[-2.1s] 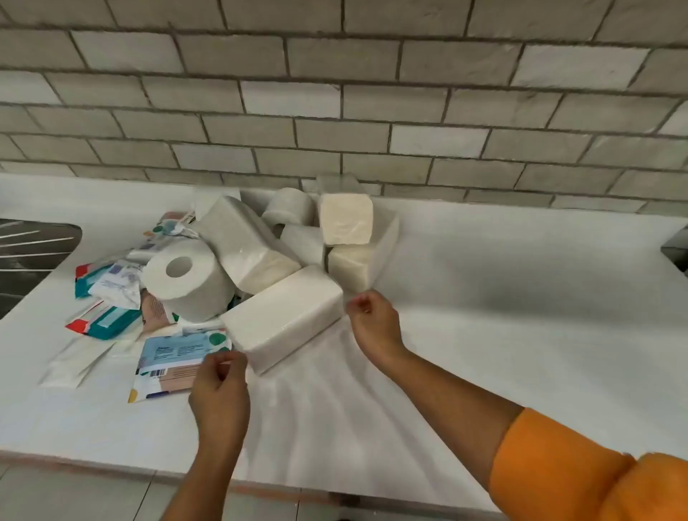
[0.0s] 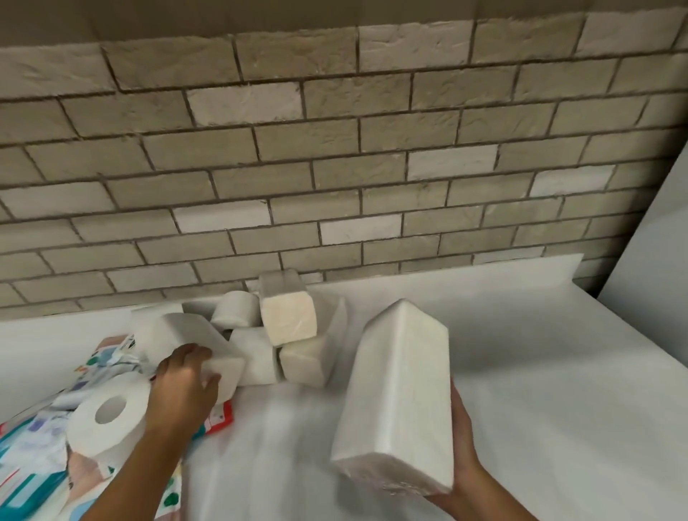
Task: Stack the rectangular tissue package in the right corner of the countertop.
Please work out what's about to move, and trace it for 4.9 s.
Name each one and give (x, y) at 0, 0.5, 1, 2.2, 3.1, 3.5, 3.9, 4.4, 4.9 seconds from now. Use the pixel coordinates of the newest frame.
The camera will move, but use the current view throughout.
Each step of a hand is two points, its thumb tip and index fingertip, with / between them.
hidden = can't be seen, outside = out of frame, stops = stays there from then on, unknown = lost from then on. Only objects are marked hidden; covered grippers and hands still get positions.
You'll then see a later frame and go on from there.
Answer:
white rectangular tissue pack: hidden hidden (466, 416) (627, 423) (614, 336) (599, 315) (588, 284) (584, 278) (579, 275)
white rectangular tissue pack: (197, 352) (198, 350) (200, 348) (517, 379) (524, 310) (553, 280) (567, 271) (598, 276) (659, 307)

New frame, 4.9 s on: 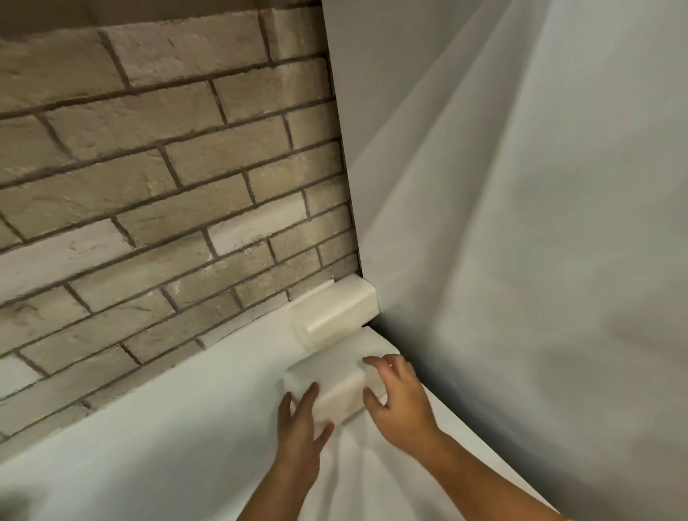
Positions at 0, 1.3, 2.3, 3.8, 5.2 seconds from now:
white rectangular tissue pack: (339, 378) (356, 330) (378, 319) stops
left hand: (317, 385)/(299, 389) (286, 405)/(284, 395) outside outside outside
right hand: (364, 390)/(361, 362) (351, 379)/(343, 351) outside outside outside

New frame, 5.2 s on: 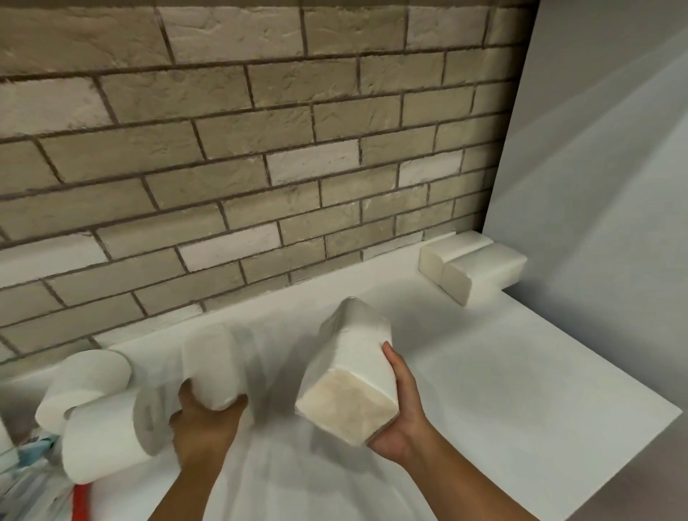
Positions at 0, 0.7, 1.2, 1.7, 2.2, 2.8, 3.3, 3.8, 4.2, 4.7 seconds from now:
white rectangular tissue pack: (349, 372) (428, 332) (496, 284) (522, 246) (511, 247) (503, 243) (497, 237) (493, 240) stops
white rectangular tissue pack: (215, 371) (312, 332) (389, 273) (426, 250) (446, 227) (461, 220) (466, 214) (462, 215) (459, 217) (452, 223)
left hand: (249, 396)/(191, 385) (293, 340)/(308, 337) (392, 269)/(391, 274) (430, 236)/(424, 248) (445, 212)/(437, 228) (456, 210)/(449, 237) (438, 210)/(443, 232) (454, 220)/(470, 230) (454, 220)/(469, 231) (445, 224)/(437, 240)
right hand: (376, 345)/(342, 360) (451, 318)/(426, 324) (508, 280)/(501, 284) (519, 234)/(512, 255) (509, 242)/(509, 259) (511, 235)/(513, 255) (511, 216)/(500, 249) (529, 236)/(505, 252) (534, 237)/(507, 258) (530, 241)/(508, 263)

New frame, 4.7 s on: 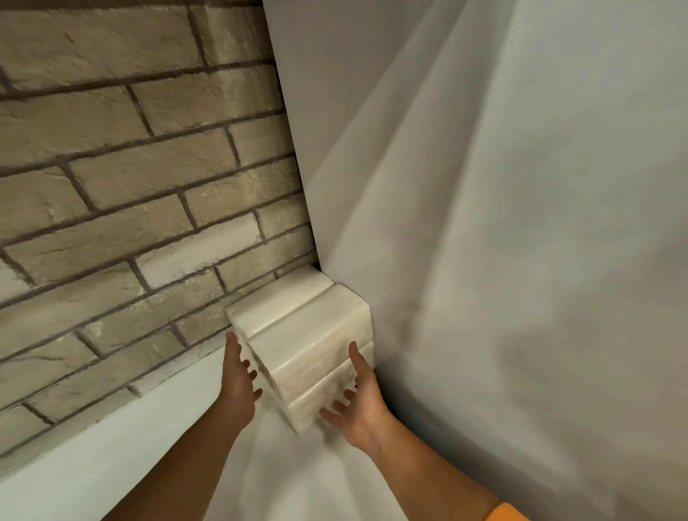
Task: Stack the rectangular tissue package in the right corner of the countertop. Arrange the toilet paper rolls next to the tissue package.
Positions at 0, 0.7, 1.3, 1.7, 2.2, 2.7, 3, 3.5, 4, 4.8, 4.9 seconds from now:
left hand: (232, 334)/(245, 344) outside outside unknown
right hand: (347, 344)/(337, 370) outside/(234, 495) outside outside unknown

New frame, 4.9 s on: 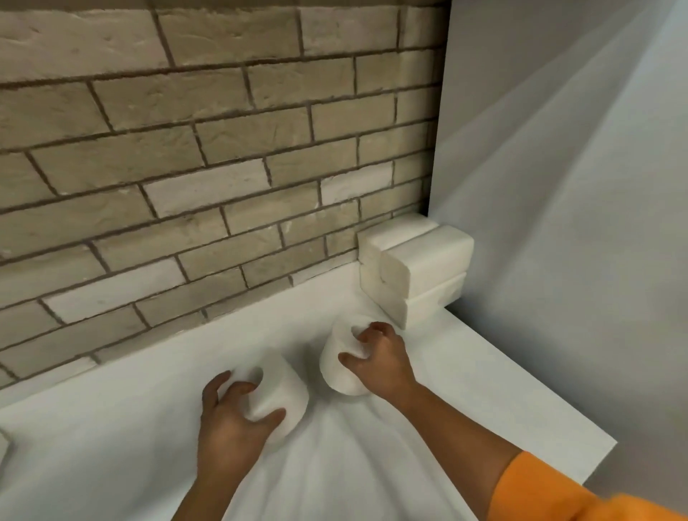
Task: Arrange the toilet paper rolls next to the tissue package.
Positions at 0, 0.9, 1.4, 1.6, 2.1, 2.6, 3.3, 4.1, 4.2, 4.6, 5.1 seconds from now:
white toilet paper roll: (269, 395) (302, 331) (306, 334) (303, 336) (306, 323) (313, 307) (312, 313) stops
white toilet paper roll: (349, 356) (355, 304) (360, 303) (360, 304) (355, 295) stops
left hand: (283, 417)/(259, 389) (325, 340)/(304, 315) (336, 345)/(303, 320) (308, 335)/(285, 361) (320, 328)/(303, 332) (330, 320)/(320, 315) (212, 380)/(223, 369) outside outside outside outside
right hand: (341, 357)/(355, 333) (350, 312)/(356, 294) (360, 317)/(370, 315) (366, 313)/(373, 318) (364, 299)/(366, 302) (363, 302)/(370, 295) (232, 359)/(226, 344) outside outside outside outside

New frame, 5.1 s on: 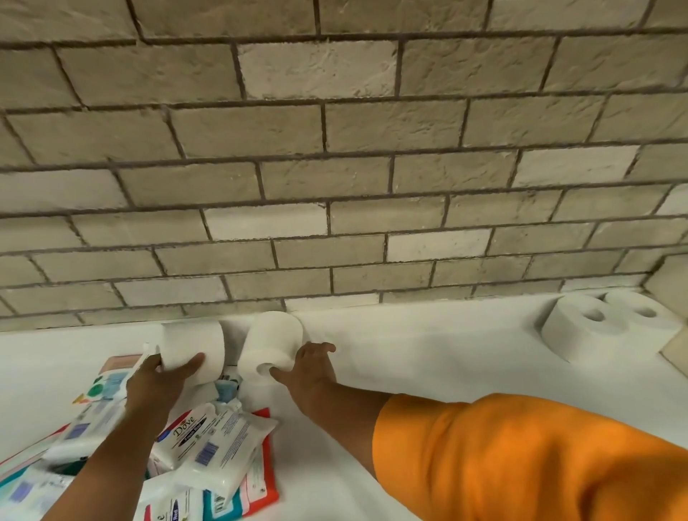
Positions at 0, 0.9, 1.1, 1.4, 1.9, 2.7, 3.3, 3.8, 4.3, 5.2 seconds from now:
white toilet paper roll: (271, 346) (321, 367) (369, 400) (391, 413) stops
white toilet paper roll: (193, 350) (230, 320) (260, 327) (311, 333) (388, 323) (431, 294) (443, 321) (474, 339) (520, 323) (650, 331)
left hand: (206, 352)/(177, 362) (240, 339)/(225, 325) (268, 349)/(256, 334) (324, 355)/(310, 338) (411, 346)/(386, 321) (478, 310)/(448, 290) (482, 362)/(448, 322) (496, 396)/(494, 326) (512, 301)/(520, 301) outside/(683, 313)
right hand: (307, 395)/(276, 360) (352, 402)/(335, 362) (385, 425)/(369, 385) (414, 457)/(399, 395) (439, 397)/(456, 324) (455, 363)/(440, 348) (528, 342)/(461, 356) (549, 324)/(472, 344) (627, 329)/(523, 338) outside/(666, 326)

